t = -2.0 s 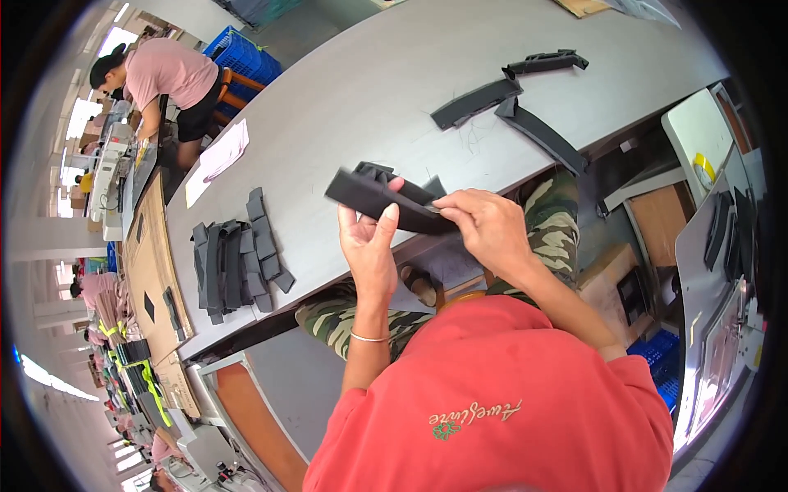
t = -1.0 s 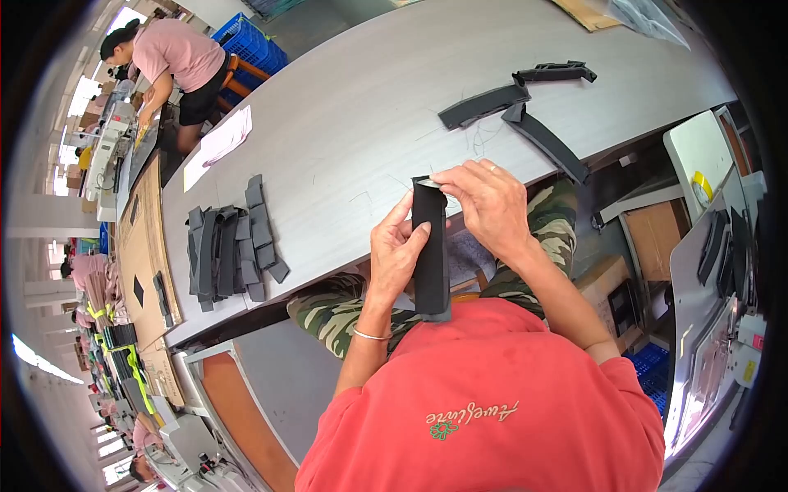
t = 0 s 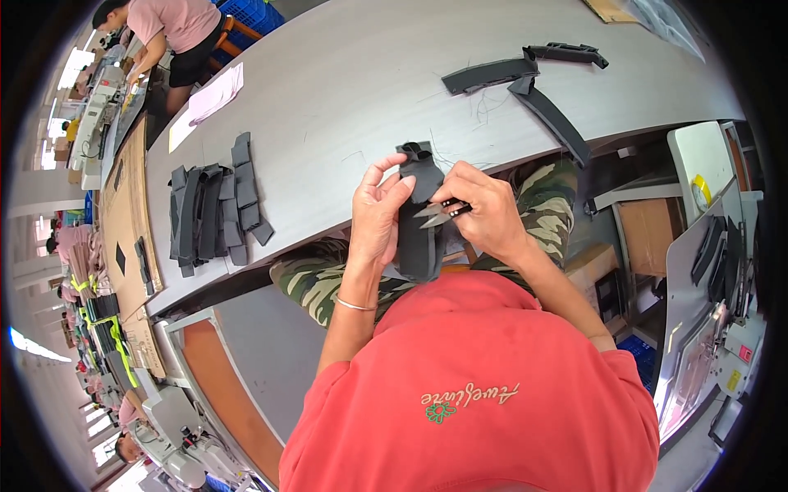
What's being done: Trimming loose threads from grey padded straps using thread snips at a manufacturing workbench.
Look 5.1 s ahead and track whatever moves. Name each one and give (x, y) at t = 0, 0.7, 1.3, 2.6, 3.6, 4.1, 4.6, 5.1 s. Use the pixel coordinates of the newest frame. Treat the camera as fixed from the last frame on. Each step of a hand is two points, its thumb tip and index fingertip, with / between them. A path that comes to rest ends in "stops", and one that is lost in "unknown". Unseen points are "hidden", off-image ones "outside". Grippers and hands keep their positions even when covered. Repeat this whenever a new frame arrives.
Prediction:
grey padded strap: (419, 212) (422, 194) (417, 190) (427, 187) (426, 183) (423, 192) (420, 188) (414, 185)
thread snips with neon yellow ribbon: (446, 212) (430, 174) (460, 169) (461, 171) (473, 157) (449, 171) (455, 161) (451, 172)
left hand: (410, 180)/(402, 155) (423, 189)/(415, 145) (415, 178)/(406, 158) (424, 191)/(422, 183) (415, 172)/(417, 165) (411, 176)/(414, 185) (405, 176)/(406, 192) (396, 171)/(400, 185)
right hand: (451, 204)/(442, 197) (437, 172)/(434, 166) (458, 169)/(451, 160) (448, 177)/(440, 159) (442, 168)/(438, 169) (458, 174)/(449, 157) (460, 168)/(455, 156) (464, 174)/(456, 162)

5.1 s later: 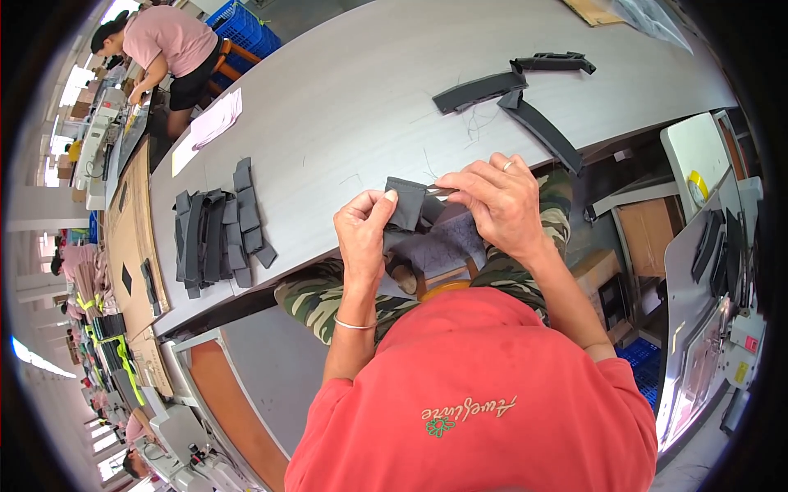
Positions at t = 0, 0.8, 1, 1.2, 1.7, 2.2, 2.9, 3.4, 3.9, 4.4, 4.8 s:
grey padded strap: (409, 207) (409, 209) (411, 209) (409, 207) (385, 166) (376, 163) (378, 163) (381, 168) (388, 172) stops
thread snips with neon yellow ribbon: (443, 192) (447, 193) (445, 192) (441, 191) (463, 184) (442, 204) (437, 205) (434, 205) (413, 210) (443, 184) (442, 199)
left hand: (391, 193)/(396, 207) (391, 195)/(398, 208) (390, 196)/(396, 208) (389, 194)/(395, 207) (388, 207)/(381, 193) (385, 205)/(378, 201) (386, 205)/(381, 199) (388, 205)/(382, 200) (393, 206)/(392, 201) (397, 209)/(397, 203) (393, 211)/(374, 187)
right hand: (456, 193)/(447, 182) (455, 198)/(446, 188) (452, 196)/(445, 185) (449, 193)/(442, 183) (457, 188)/(446, 173) (440, 207)/(432, 198) unknown

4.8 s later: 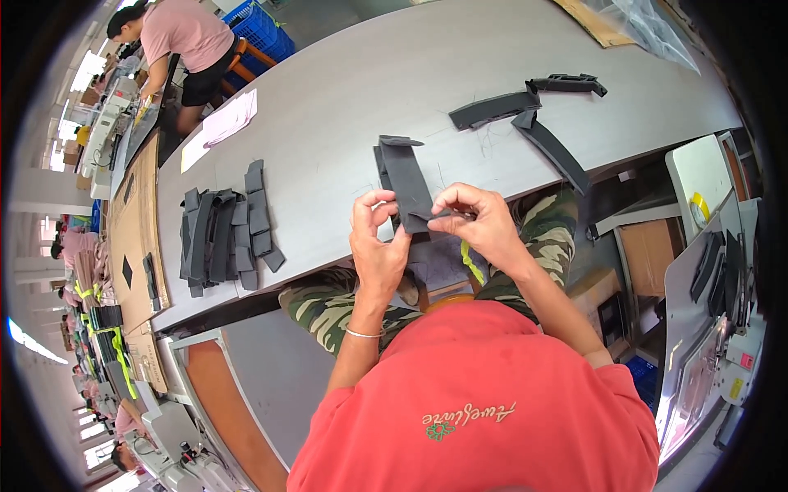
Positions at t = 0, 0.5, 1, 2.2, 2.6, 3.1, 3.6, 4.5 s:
grey padded strap: (405, 184) (403, 193) (401, 191) (400, 193) (403, 197) (408, 199) (410, 191) (418, 198)
thread snips with neon yellow ribbon: (456, 215) (462, 227) (452, 229) (434, 197) (445, 194) (438, 203) (431, 199) (427, 208)
left hand: (405, 224)/(388, 200) (413, 210)/(413, 200) (390, 212)/(398, 197) (399, 233)/(402, 196) (399, 235)/(406, 198) (402, 233)/(410, 199) (415, 215)/(416, 202) (423, 222)/(422, 216)
right hand: (429, 229)/(436, 218) (437, 241)/(443, 226) (433, 241)/(432, 226) (432, 204)/(430, 188) (438, 200)/(438, 189) (439, 205)/(433, 191) (431, 203)/(427, 190) (433, 209)/(429, 194)

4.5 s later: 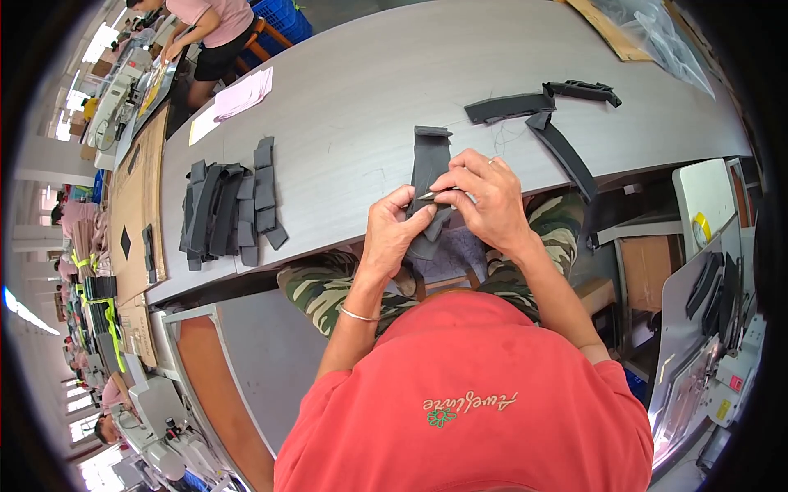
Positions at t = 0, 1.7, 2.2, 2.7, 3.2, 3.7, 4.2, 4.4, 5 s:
grey padded strap: (430, 184) (448, 159) (449, 171) (411, 178) (420, 184) (418, 186) (424, 188) stops
thread snips with neon yellow ribbon: (438, 194) (489, 156) (510, 168) (462, 193) (468, 193) (549, 183) (459, 203) (455, 201) (470, 204)
right hand: (445, 196)/(442, 181) (461, 164)/(461, 135) (479, 180)/(468, 161) (453, 189)/(455, 179) (455, 185)/(463, 187) (524, 180)/(528, 204) (459, 211)/(448, 202) (455, 209)/(446, 202) (472, 208)/(469, 195)

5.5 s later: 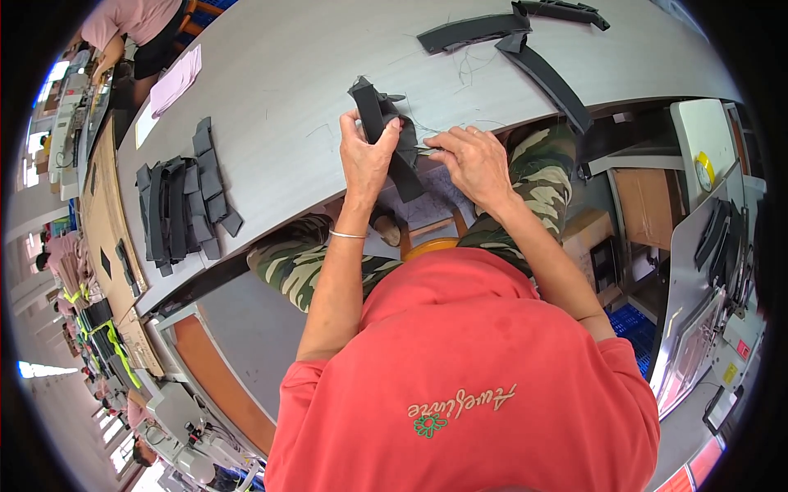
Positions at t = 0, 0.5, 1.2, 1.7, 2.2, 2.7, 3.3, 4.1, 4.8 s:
grey padded strap: (388, 138) (387, 138) (387, 142) (386, 145) (385, 145) (387, 142) (388, 138) (397, 130) (167, 201)
thread snips with neon yellow ribbon: (431, 150) (428, 151) (420, 149) (415, 148) (434, 138) (440, 155) (456, 169) (436, 172) (566, 107)
grey padded strap: (549, 80) (549, 80) (549, 80) (549, 80) (549, 80) (549, 80) (549, 80) (549, 80) (538, 63)
left hand: (395, 120)/(370, 114) (394, 120)/(371, 114) (387, 122)/(371, 116) (387, 124)/(371, 117) (385, 124)/(370, 115) (388, 123)/(373, 115) (398, 118)/(371, 113) (388, 107)/(372, 110) (159, 182)/(135, 187)
right hand: (436, 156)/(432, 144) (434, 157)/(431, 148) (430, 150)/(420, 141) (421, 152)/(411, 147) (421, 146)/(418, 134) (424, 165)/(433, 171) (431, 173)/(440, 175) (420, 179)/(429, 186) (547, 84)/(548, 61)

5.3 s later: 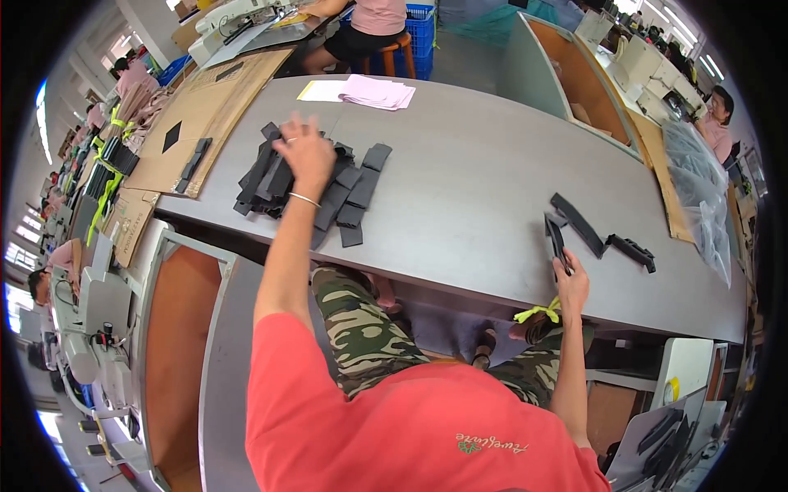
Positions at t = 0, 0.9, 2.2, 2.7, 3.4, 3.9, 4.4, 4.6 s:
thread snips with neon yellow ribbon: (564, 293) (537, 278) (536, 256) (536, 260) (557, 271) (549, 281) (525, 296) (543, 285)
grey padded strap: (558, 244) (501, 260) (531, 273) (535, 272) (548, 304) (550, 262) (540, 225) (539, 223)
left hand: (329, 142)/(315, 123) (479, 227)/(506, 230) (495, 235)/(522, 256) (496, 236)/(524, 255) (525, 271)/(526, 293) (522, 276)/(527, 255) (519, 248)/(518, 233) (519, 253)/(514, 238)
right hand: (555, 263)/(564, 252) (526, 279)/(528, 265) (539, 261)/(541, 248) (540, 264)/(541, 253) (544, 268)/(556, 250) (538, 274)/(539, 271) (512, 294)/(511, 290) (533, 285)/(538, 267)

